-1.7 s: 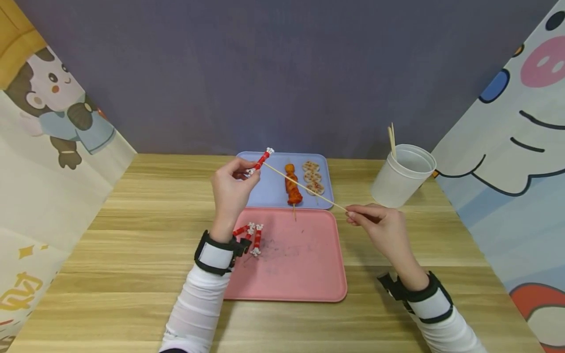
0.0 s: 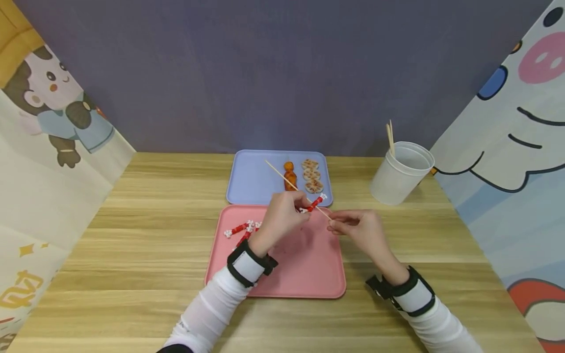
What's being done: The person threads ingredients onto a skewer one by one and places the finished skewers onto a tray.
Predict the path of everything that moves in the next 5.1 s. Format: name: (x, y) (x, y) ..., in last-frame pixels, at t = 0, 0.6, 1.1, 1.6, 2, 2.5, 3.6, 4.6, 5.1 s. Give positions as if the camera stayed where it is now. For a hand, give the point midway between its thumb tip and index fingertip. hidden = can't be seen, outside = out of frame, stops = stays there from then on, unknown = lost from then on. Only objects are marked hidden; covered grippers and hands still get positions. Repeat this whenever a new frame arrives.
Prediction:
wooden skewer: (300, 192) (300, 192) (310, 190) (330, 190) (338, 190) (337, 189) (311, 194) (302, 191) (303, 191)
red and white wrapped candy: (313, 204) (320, 208) (335, 208) (355, 208) (360, 208) (359, 208) (335, 211) stops
red and white wrapped candy: (238, 228) (238, 228) (238, 228) (238, 228) (240, 227) (240, 227) (246, 191) (251, 159) (253, 162)
left hand: (312, 211) (320, 217) (272, 206) (243, 222) (234, 227) (233, 232) (239, 196) (246, 166) (249, 168)
right hand: (333, 221) (333, 219) (350, 215) (369, 216) (374, 216) (373, 217) (350, 218) stops

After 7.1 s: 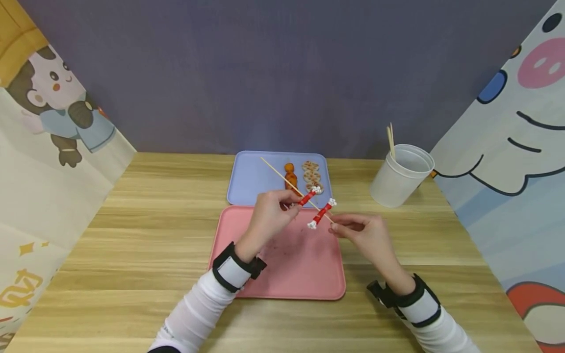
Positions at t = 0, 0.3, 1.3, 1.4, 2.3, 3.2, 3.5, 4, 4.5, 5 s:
wooden skewer: (299, 191) (299, 192) (338, 193) (340, 193) (341, 194) (310, 189) (303, 188) stops
red and white wrapped candy: (322, 213) (322, 214) (359, 212) (361, 213) (362, 213) (334, 207) (329, 205) stops
red and white wrapped candy: (307, 197) (308, 198) (344, 199) (346, 199) (347, 200) (318, 195) (311, 194) stops
red and white wrapped candy: hidden hidden (245, 238) (245, 239) (246, 238) (247, 180) (244, 170) (251, 158) stops
left hand: (304, 205) (304, 206) (243, 243) (242, 246) (239, 245) (245, 187) (242, 175) (248, 163) stops
right hand: (335, 224) (335, 224) (372, 223) (375, 223) (376, 223) (348, 215) (343, 214) stops

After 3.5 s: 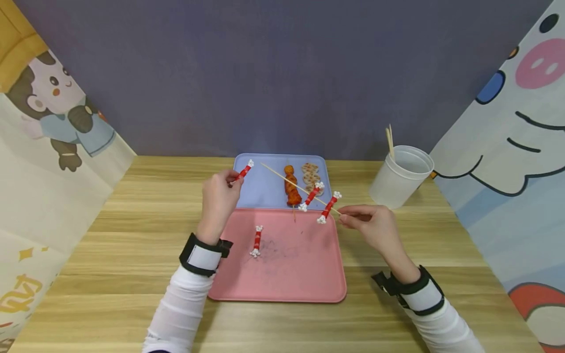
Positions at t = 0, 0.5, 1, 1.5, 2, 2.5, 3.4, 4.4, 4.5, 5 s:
red and white wrapped candy: (244, 173) (250, 161) (253, 159) (251, 159) (252, 161) (253, 160) (259, 166) (294, 186) (295, 185) (299, 185)
left hand: (242, 178) (248, 165) (251, 164) (250, 164) (251, 166) (251, 166) (258, 171) (295, 192) stops

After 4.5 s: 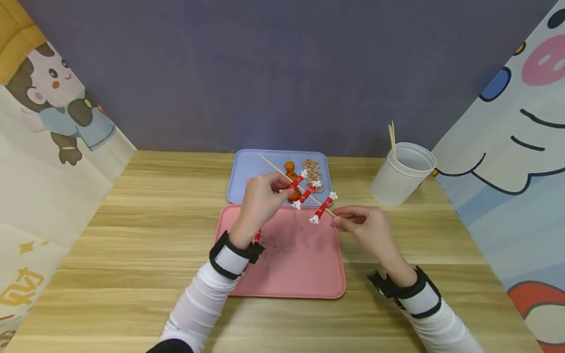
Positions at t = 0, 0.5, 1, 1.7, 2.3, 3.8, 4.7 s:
wooden skewer: (299, 187) (303, 187) (332, 184) (349, 186) (346, 186) (298, 186) (299, 188)
red and white wrapped candy: (323, 208) (328, 207) (353, 203) (367, 204) (366, 205) (330, 205) (329, 206)
red and white wrapped candy: (306, 194) (311, 194) (338, 189) (354, 190) (352, 192) (311, 193) (309, 194)
red and white wrapped candy: (296, 181) (301, 182) (327, 180) (344, 181) (342, 182) (295, 184) (295, 185)
red and white wrapped candy: (258, 237) (258, 237) (258, 237) (260, 232) (259, 234) (246, 155) (251, 157)
left hand: (294, 189) (293, 189) (262, 228) (257, 239) (258, 239) (245, 160) (249, 162)
right hand: (336, 217) (343, 217) (366, 212) (381, 214) (378, 215) (345, 214) (344, 215)

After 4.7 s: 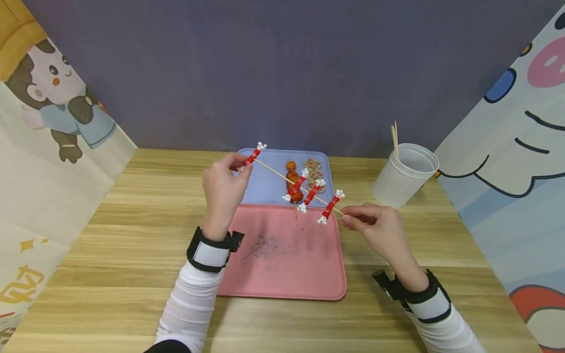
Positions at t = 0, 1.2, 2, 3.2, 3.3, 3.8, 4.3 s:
wooden skewer: (301, 188) (300, 189) (299, 192) (278, 173) (277, 174) (275, 178) (272, 181)
red and white wrapped candy: (330, 207) (327, 210) (321, 215) (281, 187) (278, 187) (275, 188) (270, 192)
red and white wrapped candy: (311, 195) (309, 197) (305, 199) (277, 173) (276, 173) (274, 175) (271, 179)
red and white wrapped candy: (297, 185) (295, 187) (293, 187) (274, 163) (274, 164) (273, 167) (272, 171)
red and white wrapped candy: (252, 158) (275, 171) (285, 177) (272, 155) (271, 157) (272, 160) (271, 165)
left hand: (250, 162) (275, 178) (283, 182) (198, 183) (195, 184) (189, 185) (189, 186)
right hand: (346, 216) (342, 221) (334, 226) (286, 199) (283, 199) (278, 200) (274, 203)

